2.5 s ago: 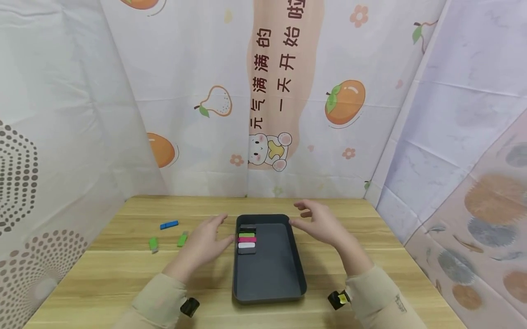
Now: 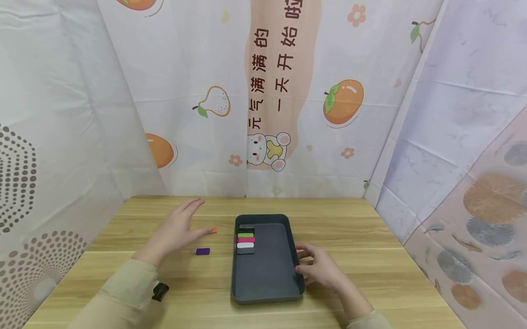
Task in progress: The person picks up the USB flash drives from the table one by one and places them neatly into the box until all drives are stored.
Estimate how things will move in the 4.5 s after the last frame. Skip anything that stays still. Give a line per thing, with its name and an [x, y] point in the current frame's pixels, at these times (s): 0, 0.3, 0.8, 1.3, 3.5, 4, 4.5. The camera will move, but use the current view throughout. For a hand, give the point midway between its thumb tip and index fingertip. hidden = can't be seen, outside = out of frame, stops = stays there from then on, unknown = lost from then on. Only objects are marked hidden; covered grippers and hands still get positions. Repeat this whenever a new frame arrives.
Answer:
left hand: [205, 216] [195, 214] [180, 214] [166, 218] unknown

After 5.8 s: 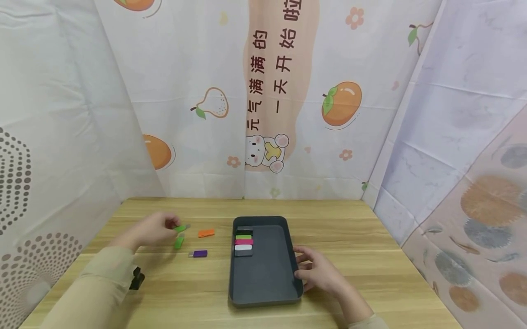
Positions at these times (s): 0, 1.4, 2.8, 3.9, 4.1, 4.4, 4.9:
green USB flash drive: [181, 228] [231, 212] [263, 212] [261, 223] [262, 225] stops
left hand: [174, 235] [223, 218] [258, 216] [254, 225] stops

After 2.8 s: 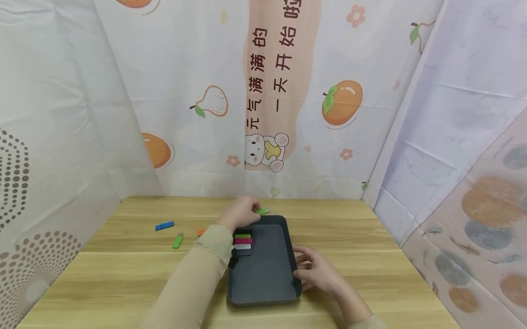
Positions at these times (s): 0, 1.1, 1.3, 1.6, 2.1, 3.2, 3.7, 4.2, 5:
green USB flash drive: [263, 211] [260, 222] stops
left hand: [257, 216] [253, 225] [254, 227] [254, 227] [252, 228] [253, 226] [253, 226] [261, 223] [267, 207]

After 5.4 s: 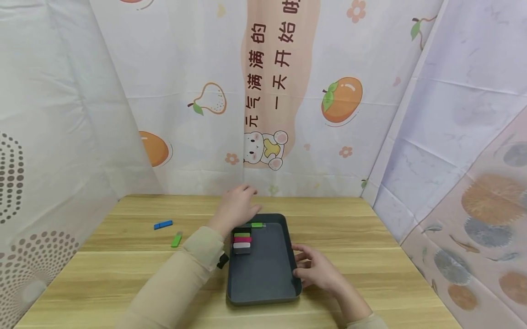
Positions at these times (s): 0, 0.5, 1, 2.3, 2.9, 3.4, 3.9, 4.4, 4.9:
left hand: [257, 201] [241, 198] [223, 198] [177, 205] [163, 217] [159, 227] [158, 237] [157, 235] [153, 236]

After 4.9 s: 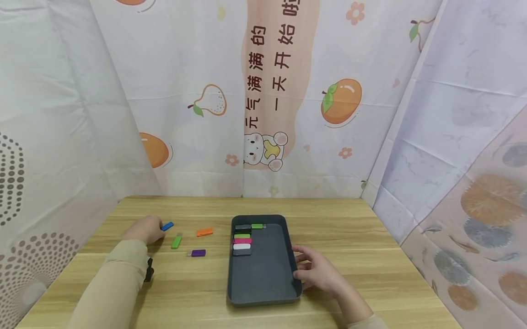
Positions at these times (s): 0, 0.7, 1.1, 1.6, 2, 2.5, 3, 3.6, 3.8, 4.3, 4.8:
blue USB flash drive: [166, 227] [166, 228] [167, 228] [165, 228] [167, 223] [172, 212] [186, 203] [205, 203] [213, 203] [224, 201] [233, 200]
left hand: [153, 237] [154, 238] [154, 238] [152, 236] [156, 232] [165, 221] [178, 211] [198, 209] [205, 209] [215, 207] [226, 207]

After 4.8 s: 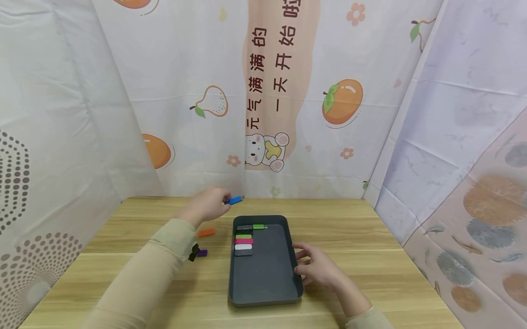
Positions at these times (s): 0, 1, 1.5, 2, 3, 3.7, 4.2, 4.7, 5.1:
blue USB flash drive: [234, 200] [255, 203] [261, 208] [264, 213] [264, 225] [262, 231] stops
left hand: [227, 207] [249, 210] [256, 214] [259, 219] [257, 230] [252, 234] stops

